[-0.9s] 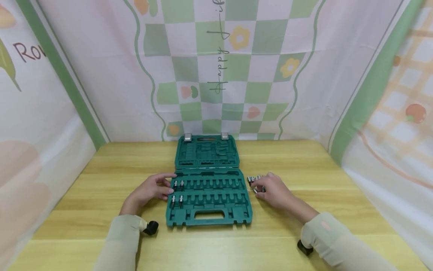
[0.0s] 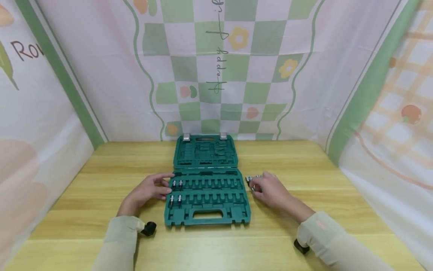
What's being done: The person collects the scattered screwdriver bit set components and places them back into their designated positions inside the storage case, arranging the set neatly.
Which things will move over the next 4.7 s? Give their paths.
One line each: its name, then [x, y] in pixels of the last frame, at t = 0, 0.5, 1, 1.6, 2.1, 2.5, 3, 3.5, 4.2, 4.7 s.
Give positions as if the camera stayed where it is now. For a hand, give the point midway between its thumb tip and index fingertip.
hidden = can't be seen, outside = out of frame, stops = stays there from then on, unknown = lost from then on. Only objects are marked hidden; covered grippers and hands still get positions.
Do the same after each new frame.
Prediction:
silver socket with short dark bit: [254, 188] [252, 184] [244, 179] [238, 178] [233, 180] [232, 181] stops
right hand: [260, 191] [259, 184] [252, 179] [246, 177] [242, 179] [240, 178] [240, 179] [240, 177] [253, 176] [257, 178]

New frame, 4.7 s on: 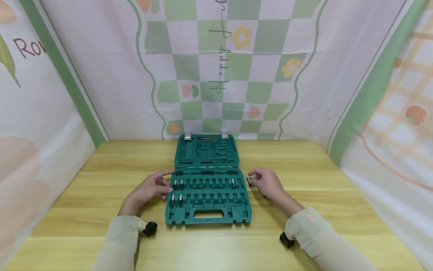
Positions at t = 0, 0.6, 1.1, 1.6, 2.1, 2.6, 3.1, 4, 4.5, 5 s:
silver socket with long black bit: [249, 181] [249, 181] [249, 181] [249, 181] [250, 181] [249, 181] [249, 183] [246, 184] [241, 185] [238, 188]
right hand: [258, 178] [258, 178] [257, 178] [257, 179] [258, 181] [258, 181] [258, 182] [255, 182] [249, 185] [246, 187]

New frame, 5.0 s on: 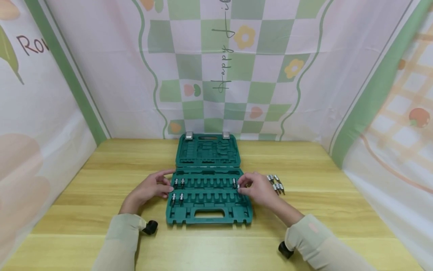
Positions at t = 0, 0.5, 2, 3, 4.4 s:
silver socket with long black bit: [239, 188] [236, 193] [236, 198] stops
right hand: [247, 188] [244, 192] [245, 194] [255, 181] [260, 177]

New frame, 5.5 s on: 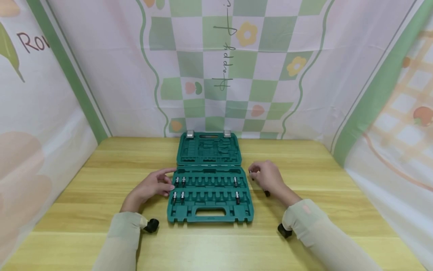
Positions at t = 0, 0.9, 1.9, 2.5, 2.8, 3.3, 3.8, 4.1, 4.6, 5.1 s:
silver socket with short dark bit: [251, 174] [244, 170] [231, 179] stops
right hand: [259, 172] [251, 168] [239, 174] [237, 176] [237, 177] [237, 177] [237, 177] [239, 172] [250, 166] [259, 167]

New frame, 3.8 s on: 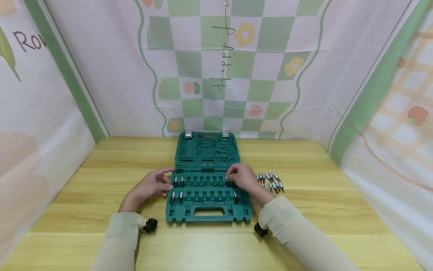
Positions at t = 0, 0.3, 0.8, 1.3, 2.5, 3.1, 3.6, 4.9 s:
silver socket with black bit: [258, 178] [258, 178] hidden hidden [257, 179] [255, 178] [252, 178] [242, 175]
right hand: [235, 177] [237, 171] [248, 165] [257, 167] [265, 176] [264, 178] [261, 177] [250, 173]

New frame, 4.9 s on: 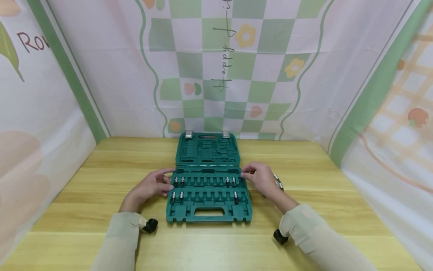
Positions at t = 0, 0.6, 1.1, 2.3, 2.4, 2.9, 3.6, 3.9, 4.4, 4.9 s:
silver socket with black bit: [242, 175] [237, 181] [232, 185] [228, 196] stops
right hand: [250, 174] [245, 179] [240, 182] [236, 192] [236, 192] [236, 193] [235, 192] [235, 189] [243, 177] [254, 172]

